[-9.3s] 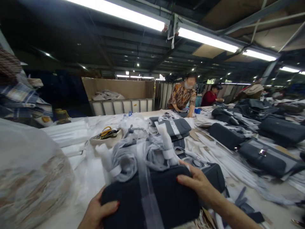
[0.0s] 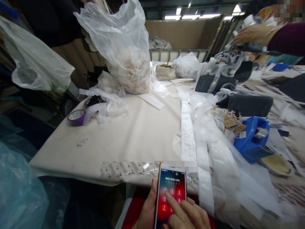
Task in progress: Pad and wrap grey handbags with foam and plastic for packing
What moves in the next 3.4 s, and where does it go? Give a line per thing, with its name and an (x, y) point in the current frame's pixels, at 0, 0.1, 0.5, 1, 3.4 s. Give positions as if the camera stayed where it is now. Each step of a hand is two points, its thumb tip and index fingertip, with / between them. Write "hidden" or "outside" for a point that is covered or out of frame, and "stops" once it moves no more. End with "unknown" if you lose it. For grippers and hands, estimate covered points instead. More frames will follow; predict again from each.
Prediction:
white smartphone: (171, 197) (171, 199) (165, 203) (162, 207) (161, 218)
left hand: (159, 179)/(180, 187) (158, 182)/(176, 187) (152, 183)/(171, 188) (149, 185)/(179, 208) (145, 189)/(179, 209)

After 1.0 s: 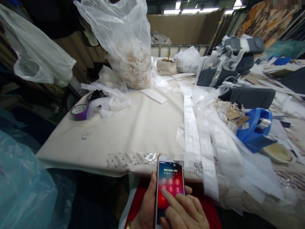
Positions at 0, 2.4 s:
white smartphone: (170, 191) (169, 201)
left hand: (156, 171)/(186, 191) (152, 176)/(186, 193)
right hand: (167, 213)/(168, 213) (181, 216)/(181, 218)

